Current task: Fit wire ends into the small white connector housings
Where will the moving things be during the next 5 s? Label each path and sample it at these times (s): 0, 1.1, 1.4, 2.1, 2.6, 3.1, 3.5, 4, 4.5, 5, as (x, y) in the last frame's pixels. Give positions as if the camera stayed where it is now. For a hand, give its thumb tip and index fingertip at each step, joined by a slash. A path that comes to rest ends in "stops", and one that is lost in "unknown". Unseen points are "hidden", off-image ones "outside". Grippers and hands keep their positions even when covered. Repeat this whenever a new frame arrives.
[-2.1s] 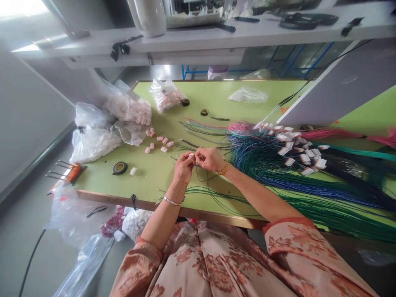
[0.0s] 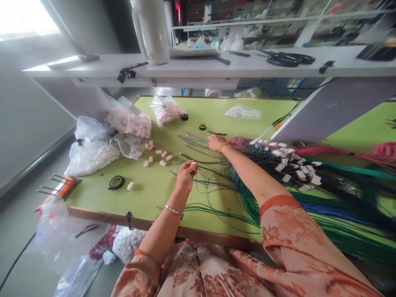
thin teal wire: (207, 140) (194, 152) (197, 162) (198, 164) (197, 166) hidden hidden hidden hidden hidden
thin pink wire: hidden hidden hidden hidden hidden (189, 135) (182, 135) (189, 135) (200, 161) (200, 162)
right hand: (210, 144)/(209, 143) (195, 155)/(195, 156) (198, 161)/(200, 163) (198, 162)/(200, 165) (198, 164)/(198, 167) (191, 137)/(190, 137) (184, 136)/(183, 135) (190, 137)/(191, 139) (201, 162)/(202, 164) (201, 163)/(202, 165)

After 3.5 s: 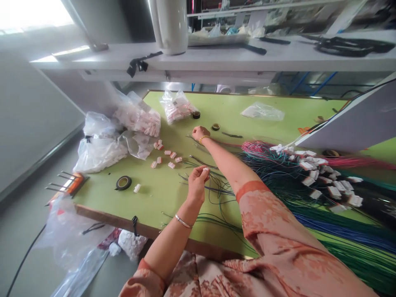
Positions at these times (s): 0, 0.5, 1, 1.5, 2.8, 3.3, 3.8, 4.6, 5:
small white connector housing: (206, 170) (207, 170) (206, 168) (207, 168) (233, 160) (289, 152) hidden hidden hidden
small white connector housing: hidden hidden hidden hidden hidden hidden (168, 157) (155, 176) (161, 193)
thin pink wire: (192, 134) (202, 136) (213, 167) (213, 168) hidden hidden hidden hidden hidden
thin green wire: hidden hidden hidden hidden hidden hidden hidden (167, 214) (177, 193)
left hand: (209, 169)/(207, 169) (209, 168)/(207, 168) (210, 167)/(207, 166) (211, 168)/(207, 166) (202, 163)/(206, 162) (201, 164)/(205, 164) (182, 163)/(182, 161) (161, 180)/(157, 173) (162, 199)/(162, 187)
right hand: (195, 136)/(193, 135) (203, 138)/(203, 140) (214, 168)/(216, 169) (214, 169)/(215, 170) (236, 169)/(234, 162) (292, 155)/(293, 150) (303, 150)/(305, 145) (171, 214)/(171, 214) (179, 199)/(180, 199)

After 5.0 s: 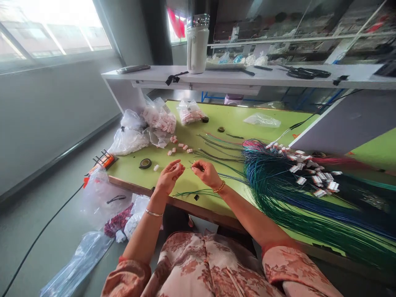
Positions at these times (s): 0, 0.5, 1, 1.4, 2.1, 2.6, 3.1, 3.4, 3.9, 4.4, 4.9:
small white connector housing: (179, 164) (192, 164) (195, 167) (193, 167) (188, 174) (190, 172) (195, 168) (196, 168) (199, 171) (200, 171) (194, 170)
thin green wire: (191, 165) (199, 166) (201, 167) (198, 170) (204, 177) (204, 174) hidden hidden hidden hidden hidden
left hand: (180, 167)/(179, 161) (193, 166)/(193, 161) (197, 167)/(195, 163) (197, 167)/(193, 165) (190, 173)/(188, 171) (192, 171)/(190, 169) (196, 169)/(195, 165) (197, 170)/(196, 166) (202, 172)/(199, 169) (204, 171)/(200, 170) (197, 169)/(195, 168)
right hand: (192, 169)/(192, 170) (201, 171)/(201, 173) (202, 171)/(203, 174) (198, 173)/(198, 177) (206, 168)/(206, 169) (200, 163)/(199, 164) (201, 171)/(203, 174) (203, 173)/(204, 177) (203, 175)/(204, 177) (203, 175)/(204, 178) (199, 153)/(199, 154)

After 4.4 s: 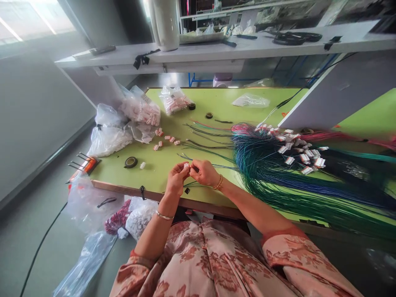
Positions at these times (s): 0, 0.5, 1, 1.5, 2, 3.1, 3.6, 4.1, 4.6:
small white connector housing: (186, 166) (181, 165) (181, 161) (185, 155) (188, 153) stops
thin black wire: hidden (185, 143) (183, 142) (191, 155) (195, 155) (199, 167) (203, 170) stops
left hand: (189, 165)/(187, 164) (183, 164)/(182, 163) (183, 161)/(182, 159) (187, 155)/(184, 152) (190, 155)/(188, 151) (194, 154)/(191, 153) (194, 153)/(192, 153) (193, 155)/(191, 155) (191, 155)/(189, 155)
right hand: (190, 169)/(192, 172) (187, 145)/(187, 146) (183, 141)/(185, 143) (193, 155)/(194, 156) (197, 158)/(197, 159) (196, 160)/(200, 163) (196, 158)/(199, 161) (196, 157)/(198, 160) (192, 143)/(193, 144)

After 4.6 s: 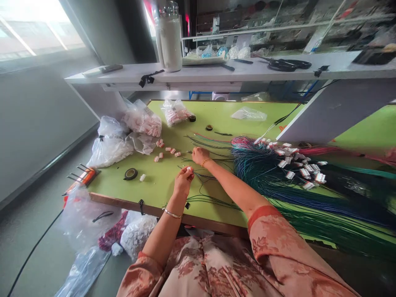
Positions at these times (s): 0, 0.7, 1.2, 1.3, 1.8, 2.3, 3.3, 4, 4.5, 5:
small white connector housing: (189, 169) (190, 169) (195, 162) stops
thin dark wire: (191, 152) (195, 147) (201, 162) (201, 163) (202, 164) (202, 164) hidden hidden hidden hidden
thin teal wire: hidden hidden hidden hidden hidden hidden (202, 143) (194, 143) (200, 160) (200, 162)
left hand: (192, 168)/(190, 168) (192, 168)/(191, 167) (198, 163)/(195, 161) stops
right hand: (193, 155)/(194, 155) (196, 149)/(197, 151) (201, 165)/(201, 165) (202, 165)/(202, 165) (203, 166)/(203, 167) (202, 166)/(202, 168) (205, 148)/(204, 149) (194, 146)/(195, 148) (201, 161)/(202, 164) (201, 162)/(202, 165)

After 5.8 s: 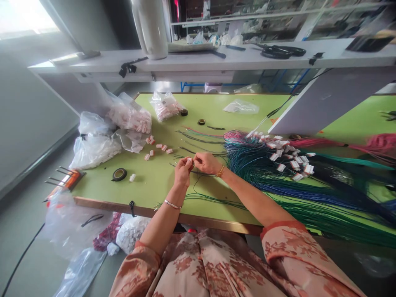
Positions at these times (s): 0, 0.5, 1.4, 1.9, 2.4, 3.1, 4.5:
thin pink wire: hidden (195, 136) (185, 129) (179, 138) (195, 158) (195, 160) (194, 163)
right hand: (194, 162)/(195, 165) (196, 139)/(195, 141) (187, 130)/(186, 131) (180, 140)/(181, 142) (196, 160)/(197, 161) (195, 162)/(196, 164) (194, 163)/(196, 165)

